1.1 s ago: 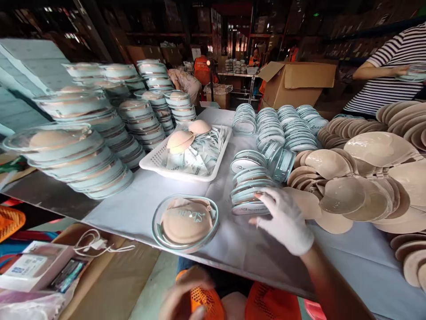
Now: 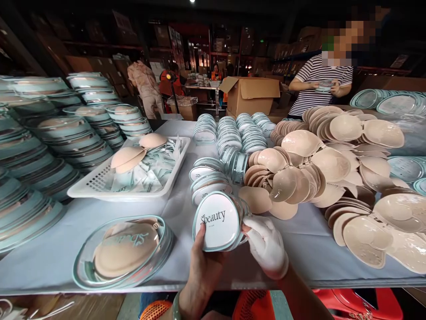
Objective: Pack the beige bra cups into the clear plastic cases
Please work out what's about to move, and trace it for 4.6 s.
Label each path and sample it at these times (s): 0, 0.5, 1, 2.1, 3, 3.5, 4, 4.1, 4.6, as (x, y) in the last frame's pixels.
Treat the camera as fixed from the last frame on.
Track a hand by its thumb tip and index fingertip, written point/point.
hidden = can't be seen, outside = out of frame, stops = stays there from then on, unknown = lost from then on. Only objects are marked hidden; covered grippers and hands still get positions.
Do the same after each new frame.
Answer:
pair of filled clear oval cases: (220, 220) (240, 271) (174, 242) (127, 260) stops
pair of filled clear oval cases: (210, 185) (210, 185) (210, 185) (220, 213) (231, 263) (63, 236) (59, 242) stops
clear oval case with beige bra cups: (208, 168) (208, 168) (208, 168) (208, 168) (208, 168) (208, 168) (214, 197) (216, 207) (221, 207)
left hand: (207, 224)/(207, 215) (217, 269)/(225, 233) outside (209, 217)/(218, 208) (210, 279)/(206, 235) outside (154, 302)/(162, 260) (187, 242)/(193, 222) (216, 210)/(224, 206)
right hand: (246, 225)/(239, 228) (251, 224)/(249, 232) (120, 291)/(132, 228) (227, 240)/(237, 224) (247, 235)/(241, 225) (57, 286)/(32, 261) unknown

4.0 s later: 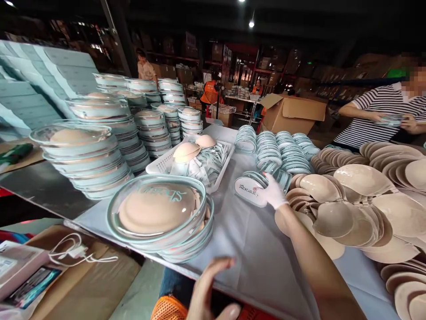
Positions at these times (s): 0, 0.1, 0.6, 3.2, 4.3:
clear oval case with beige bra cups: (174, 256) (174, 256) hidden (187, 239) hidden
pair of filled clear oval cases: (166, 244) (166, 244) (166, 244) (198, 214) (103, 178)
pair of filled clear oval cases: (157, 210) (157, 210) (157, 210) (182, 195) (82, 152)
clear oval case with beige bra cups: (258, 210) (261, 222) (268, 223) (172, 163) (83, 120)
stack of filled clear cases: (87, 160) (87, 160) (87, 160) (87, 160) (87, 136)
left hand: (219, 294)/(216, 255) (243, 248)/(238, 229) (260, 224)/(266, 223) (138, 201)/(153, 175) (93, 156)/(61, 156)

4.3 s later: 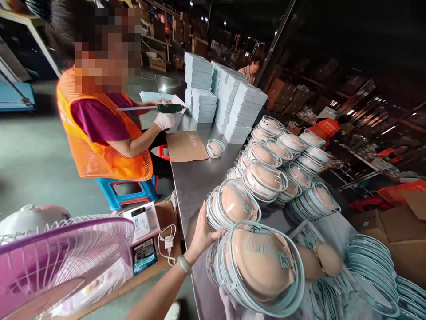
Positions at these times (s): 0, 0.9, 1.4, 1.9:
pair of filled clear oval cases: (220, 267) (233, 204) (237, 182) hidden
pair of filled clear oval cases: (234, 271) (236, 192) (237, 168) hidden
clear oval case with beige bra cups: (264, 264) (244, 177) (239, 155) hidden
stack of filled clear cases: (232, 208) (209, 157) (225, 172) hidden
row of empty clear cases: (369, 267) (369, 267) (369, 267) (364, 274)
left hand: (224, 230)/(204, 200) (203, 171)/(195, 163) (230, 222)/(223, 217) outside/(399, 316)

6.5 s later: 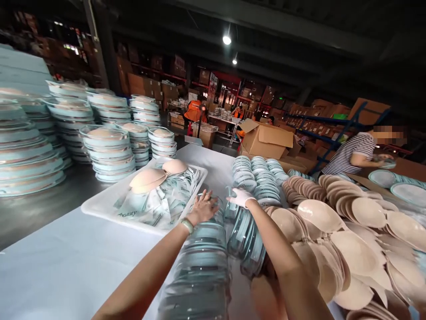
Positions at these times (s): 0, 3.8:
row of empty clear cases: (205, 249) (209, 240)
left hand: (219, 204)/(219, 196) outside/(173, 295)

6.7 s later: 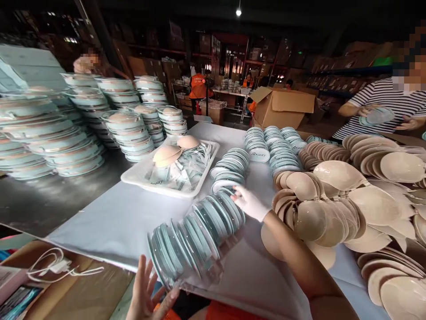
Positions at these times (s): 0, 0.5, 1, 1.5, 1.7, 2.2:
small bunch of empty clear cases: (178, 252) (181, 245) (181, 248) (186, 246) (182, 241) (180, 274)
right hand: (232, 192)/(233, 188) (237, 193)/(239, 196) (224, 211)/(225, 208) (239, 205)/(239, 197) (198, 239)/(201, 212) (211, 278)/(212, 280)

